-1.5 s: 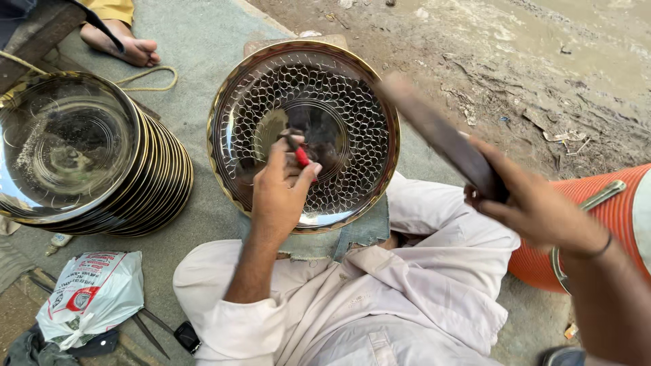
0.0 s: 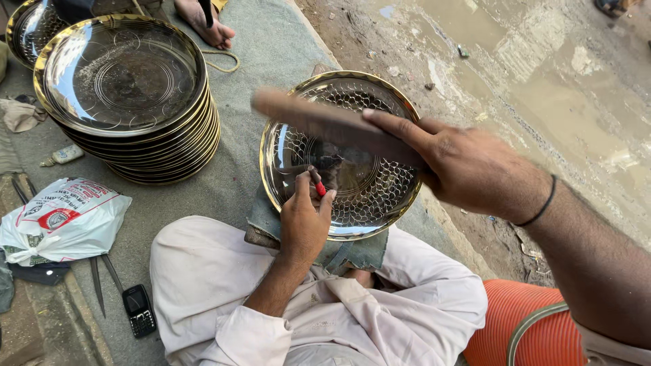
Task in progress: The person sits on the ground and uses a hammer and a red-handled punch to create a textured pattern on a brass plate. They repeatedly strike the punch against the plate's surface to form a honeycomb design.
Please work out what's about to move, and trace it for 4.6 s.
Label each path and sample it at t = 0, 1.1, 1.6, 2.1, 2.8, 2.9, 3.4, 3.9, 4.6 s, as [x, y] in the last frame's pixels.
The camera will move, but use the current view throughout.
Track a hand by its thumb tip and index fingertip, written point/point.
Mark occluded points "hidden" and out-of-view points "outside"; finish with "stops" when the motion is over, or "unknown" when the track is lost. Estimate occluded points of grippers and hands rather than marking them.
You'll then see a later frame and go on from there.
wooden mallet stick: [381, 140] [426, 155] [454, 231] [441, 200] [436, 206] [428, 195] [448, 212] [403, 307] [464, 271]
red-handled punch: [319, 186] [333, 177] [363, 203] [337, 186] [335, 182] [326, 181] [328, 174] [386, 174] [399, 183]
brass plate with honeycomb pattern: [342, 156] [342, 156] [342, 156] [342, 156] [342, 156] [349, 160] [364, 150] [423, 171] [423, 171]
left hand: [333, 193]/[317, 176] [341, 189]/[330, 158] [356, 216]/[374, 192] [342, 197]/[333, 169] [345, 190]/[333, 168] [338, 188]/[326, 165] [339, 186]/[328, 154] [388, 186]/[399, 156] [393, 194]/[413, 169]
right hand: [429, 159]/[379, 139] [444, 183]/[416, 133] [447, 282]/[454, 225] [455, 211]/[426, 162] [448, 228]/[429, 175] [422, 227]/[439, 177] [421, 231]/[457, 207] [379, 320]/[403, 299] [438, 281]/[472, 254]

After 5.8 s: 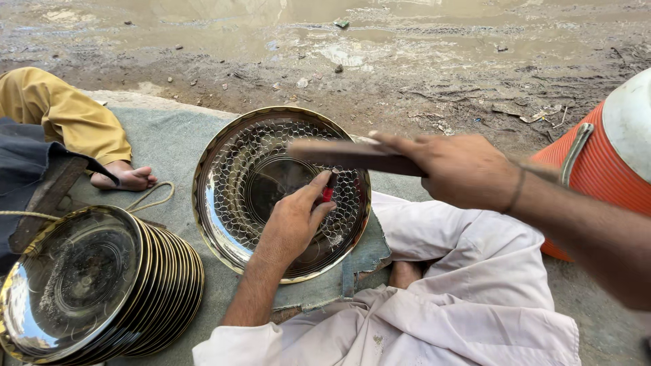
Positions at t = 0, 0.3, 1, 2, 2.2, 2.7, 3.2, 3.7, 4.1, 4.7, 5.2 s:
wooden mallet stick: [407, 162] [430, 201] [436, 245] [342, 145] [319, 152] [417, 159] [443, 205] [434, 207] [347, 142] [354, 136] [443, 203]
red-handled punch: [328, 191] [334, 198] [337, 211] [294, 203] [289, 210] [311, 197] [332, 204] [325, 208] [291, 207] [300, 205] [332, 208]
left hand: [335, 203]/[327, 169] [335, 208]/[336, 174] [334, 225]/[346, 195] [307, 209]/[283, 189] [303, 210]/[281, 200] [321, 206]/[303, 175] [335, 216]/[341, 181] [329, 217]/[332, 185] [305, 215]/[283, 195] [312, 211]/[291, 184] [337, 221]/[341, 185]
right hand: [423, 178]/[375, 129] [433, 238]/[428, 170] [433, 281]/[446, 221] [377, 157]/[308, 120] [368, 154]/[294, 131] [422, 163]/[360, 134] [451, 243]/[440, 176] [448, 243]/[435, 182] [375, 159]/[306, 129] [389, 148]/[329, 111] [458, 244]/[428, 184]

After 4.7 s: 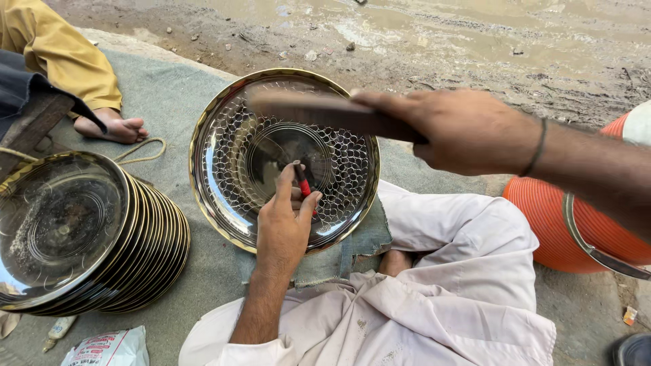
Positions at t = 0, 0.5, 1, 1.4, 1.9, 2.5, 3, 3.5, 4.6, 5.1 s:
wooden mallet stick: [376, 120] [457, 204] [430, 160] [327, 128] [387, 132] [475, 255] [456, 240] [382, 153] [444, 222] [447, 260]
red-handled punch: [304, 187] [339, 195] [321, 190] [288, 203] [311, 191] [353, 217] [346, 211] [302, 197] [337, 207] [342, 220]
left hand: [316, 195]/[297, 163] [342, 209]/[351, 171] [327, 202]/[317, 168] [301, 203]/[280, 191] [321, 201]/[302, 168] [346, 229]/[370, 206] [344, 226]/[362, 196] [313, 209]/[298, 185] [341, 224]/[342, 187] [337, 236]/[353, 210]
right hand: [412, 138]/[354, 88] [465, 247]/[445, 182] [448, 204]/[420, 141] [391, 122]/[315, 124] [426, 150]/[378, 107] [468, 292]/[489, 235] [465, 270]/[466, 217] [422, 176]/[354, 128] [466, 258]/[444, 195] [460, 297]/[452, 241]

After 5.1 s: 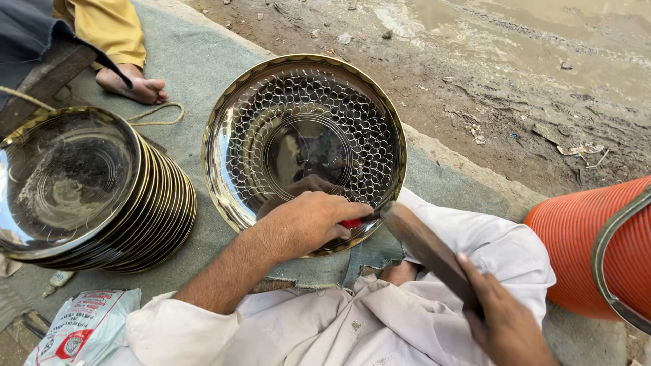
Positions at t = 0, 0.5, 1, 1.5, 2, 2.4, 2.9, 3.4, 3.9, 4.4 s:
wooden mallet stick: [456, 274] [406, 138] [437, 132] [457, 288] [443, 297] [438, 298] [431, 298] [417, 243] [396, 159] [535, 191]
red-handled punch: [354, 222] [311, 196] [338, 199] [352, 234] hidden hidden hidden [452, 255] [266, 210] [345, 173]
brass plate with honeycomb pattern: [304, 156] [304, 156] [304, 156] [304, 156] [304, 156] [304, 156] [304, 156] [304, 156] [316, 162] [318, 162]
left hand: [347, 238]/[367, 212] [321, 213]/[307, 183] [341, 220]/[339, 179] [342, 248]/[366, 225] [446, 359]/[480, 323] [409, 342]/[421, 312] [466, 359]/[484, 317] [495, 296]/[507, 255] [267, 205]/[258, 192] [349, 190]/[353, 145]
right hand: [464, 314]/[465, 256] [424, 182]/[394, 113] [443, 182]/[433, 104] [458, 328]/[469, 269] [451, 333]/[449, 279] [444, 327]/[440, 274] [435, 328]/[438, 282] [433, 317]/[440, 282] [387, 193]/[405, 162] [432, 227]/[442, 200]

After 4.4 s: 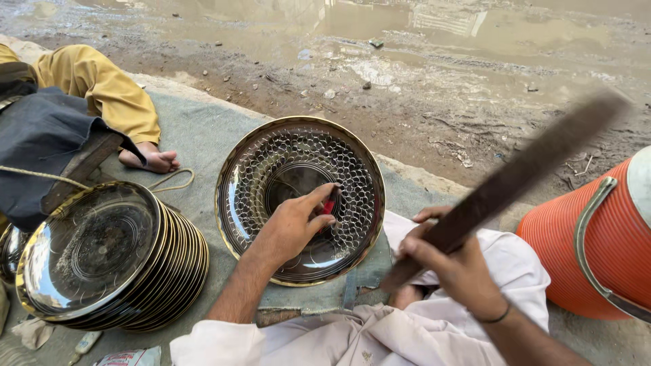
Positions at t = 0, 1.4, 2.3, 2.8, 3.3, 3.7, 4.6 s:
wooden mallet stick: [488, 201] [447, 223] [403, 201] [436, 236] [368, 173] [360, 177] [411, 205]
red-handled punch: [330, 204] [301, 206] [317, 221] [321, 237] [293, 237] [309, 238] [303, 235]
left hand: [335, 219]/[334, 180] [311, 217]/[305, 196] [323, 239]/[313, 203] [325, 255]/[325, 219] [307, 245]/[279, 220] [319, 252]/[304, 219] [313, 248]/[297, 220]
right hand: [407, 243]/[415, 218] [438, 261]/[447, 212] [413, 232]/[399, 189] [429, 269]/[426, 233] [375, 202]/[355, 144] [379, 204]/[336, 155] [405, 232]/[406, 174]

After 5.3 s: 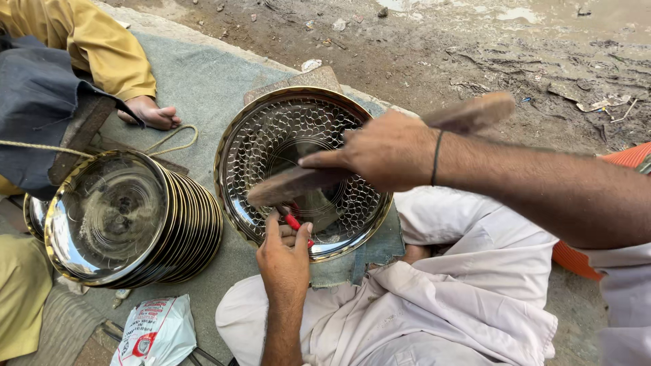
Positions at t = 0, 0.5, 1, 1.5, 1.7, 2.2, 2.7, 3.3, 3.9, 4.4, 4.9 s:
wooden mallet stick: [381, 150] [329, 146] [449, 175] [379, 159] [410, 163] [413, 147] [330, 135] [349, 148] [454, 267] [446, 223] [489, 258]
red-handled punch: [292, 222] [296, 218] [315, 210] [308, 211] [323, 212] [312, 216] [303, 219] [311, 212] [356, 225] [342, 223] [217, 305]
left hand: [306, 226]/[281, 211] [311, 224]/[289, 204] [326, 225]/[307, 197] [323, 222]/[302, 195] [334, 228]/[318, 195] [327, 225]/[302, 199] [319, 221]/[291, 207] [326, 223]/[308, 201] [358, 237]/[361, 211] [345, 237]/[345, 211] [216, 314]/[209, 303]
right hand: [367, 168]/[314, 160] [358, 158]/[293, 127] [447, 204]/[423, 141] [412, 172]/[354, 142] [423, 190]/[376, 131] [407, 164]/[343, 136] [357, 157]/[292, 112] [387, 155]/[324, 132] [458, 290]/[437, 236] [450, 252]/[442, 196] [467, 262]/[480, 223]

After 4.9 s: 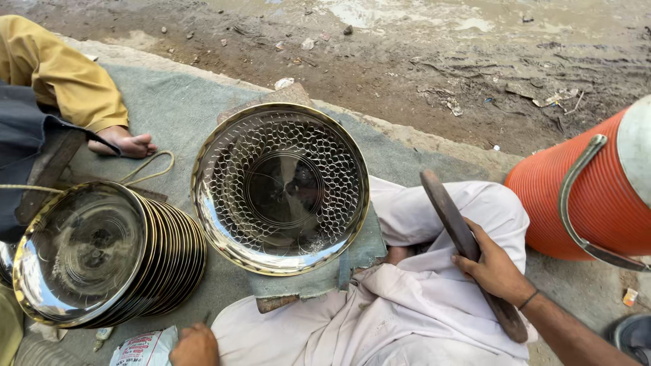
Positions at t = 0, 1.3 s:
wooden mallet stick: [472, 254] [383, 188]
red-handled punch: [205, 322] [234, 267]
brass plate with honeycomb pattern: [280, 189] [299, 215]
left hand: [204, 332]/[197, 321] [244, 269]/[232, 256]
right hand: [451, 260]/[461, 221] [371, 212]/[371, 182]

